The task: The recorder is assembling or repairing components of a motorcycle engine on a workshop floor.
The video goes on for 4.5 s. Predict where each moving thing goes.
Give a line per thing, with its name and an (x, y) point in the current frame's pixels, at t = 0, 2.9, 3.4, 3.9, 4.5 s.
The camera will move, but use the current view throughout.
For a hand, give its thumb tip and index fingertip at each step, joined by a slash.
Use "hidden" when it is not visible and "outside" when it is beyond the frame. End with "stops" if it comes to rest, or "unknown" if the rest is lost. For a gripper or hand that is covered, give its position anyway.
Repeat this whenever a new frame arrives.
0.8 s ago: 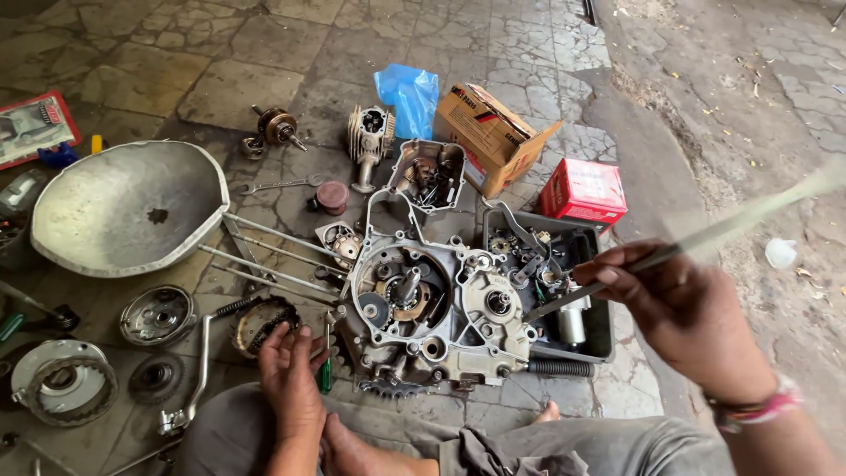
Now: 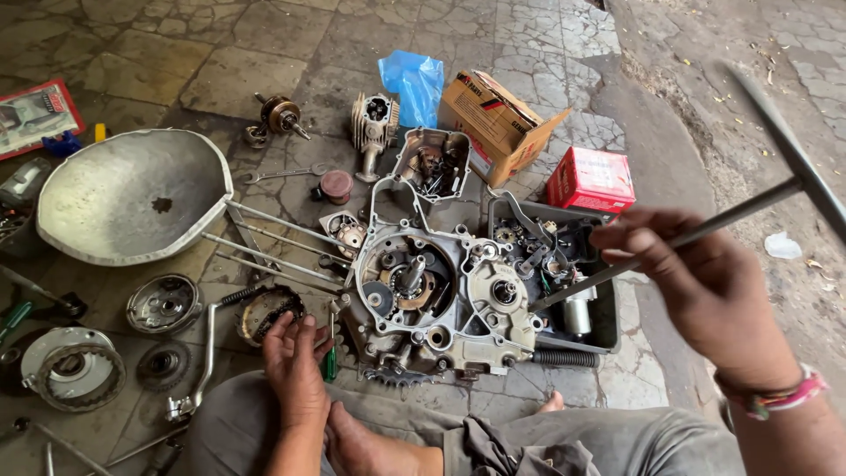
long steel T-handle socket wrench: (687, 238) (683, 246) (664, 229) stops
left hand: (309, 323)/(292, 314) (314, 314)/(331, 312) (314, 314)/(330, 314) (319, 311)/(333, 310) (313, 311)/(325, 309)
right hand: (632, 250)/(624, 233) (723, 167)/(693, 167) (785, 130)/(748, 109) unknown

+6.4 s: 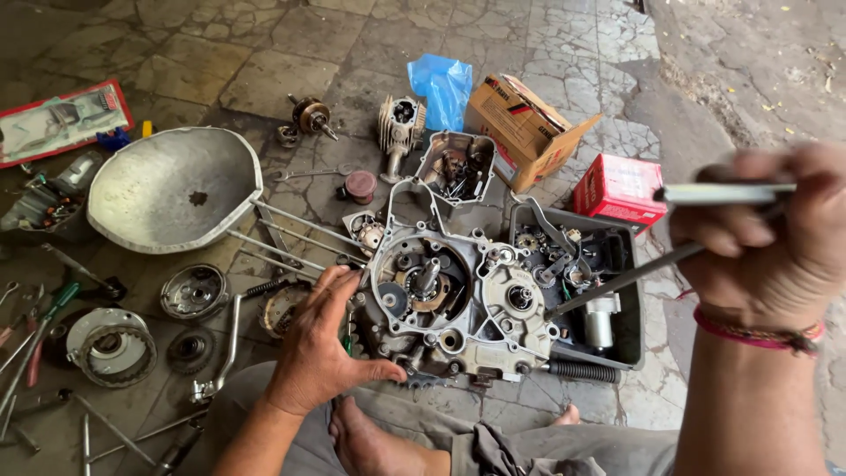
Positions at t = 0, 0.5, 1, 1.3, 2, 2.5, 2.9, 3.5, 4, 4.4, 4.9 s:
long steel T-handle socket wrench: (674, 257) (552, 229) (427, 200) (415, 197) (381, 168) (342, 237) (343, 192) (381, 196) (266, 190) (362, 183) (378, 191)
left hand: (401, 377)/(356, 272) (380, 309)/(363, 283) (378, 301)/(365, 279) (375, 298)/(364, 277) (370, 301)/(358, 275) (356, 305)/(343, 287) (359, 302)/(347, 286) (366, 302)/(353, 285) (365, 303)/(353, 285) (368, 303)/(356, 285) (378, 306)/(364, 286)

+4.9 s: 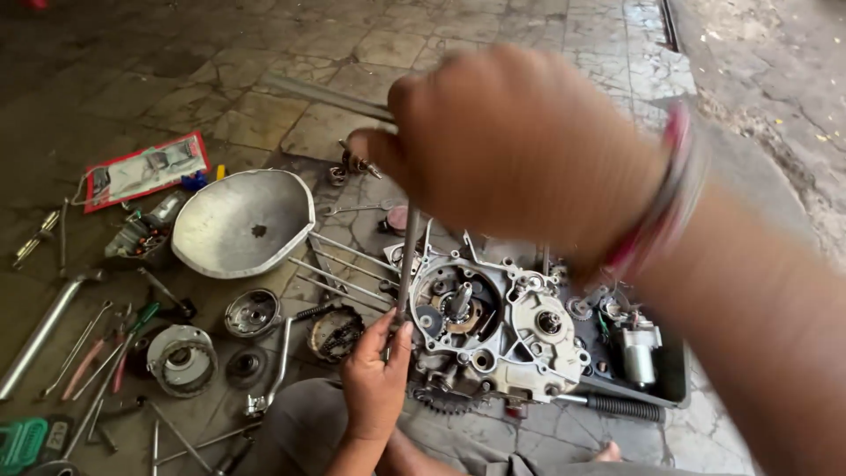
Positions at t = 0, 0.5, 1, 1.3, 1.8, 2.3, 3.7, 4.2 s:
long steel T-handle socket wrench: (412, 222) (395, 246) (414, 211) (397, 210) (396, 195) (383, 202) (383, 261) (385, 193)
right hand: (345, 127)/(411, 147) (355, 89)/(324, 87) (367, 168)/(359, 205) (380, 100)/(353, 89) (391, 126)/(422, 115) (363, 99)/(343, 71) (348, 146)/(329, 78) (367, 95)/(339, 118)

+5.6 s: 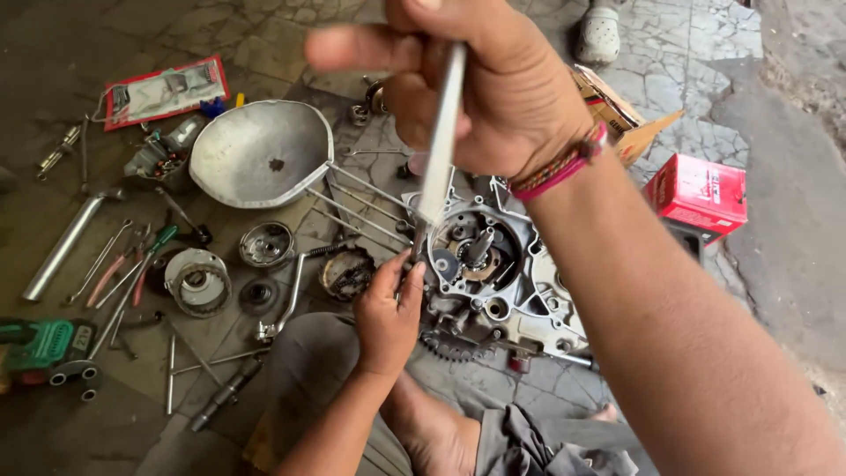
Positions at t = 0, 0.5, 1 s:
right hand: outside/(398, 21) (479, 11)/(474, 46) (455, 17)/(475, 65)

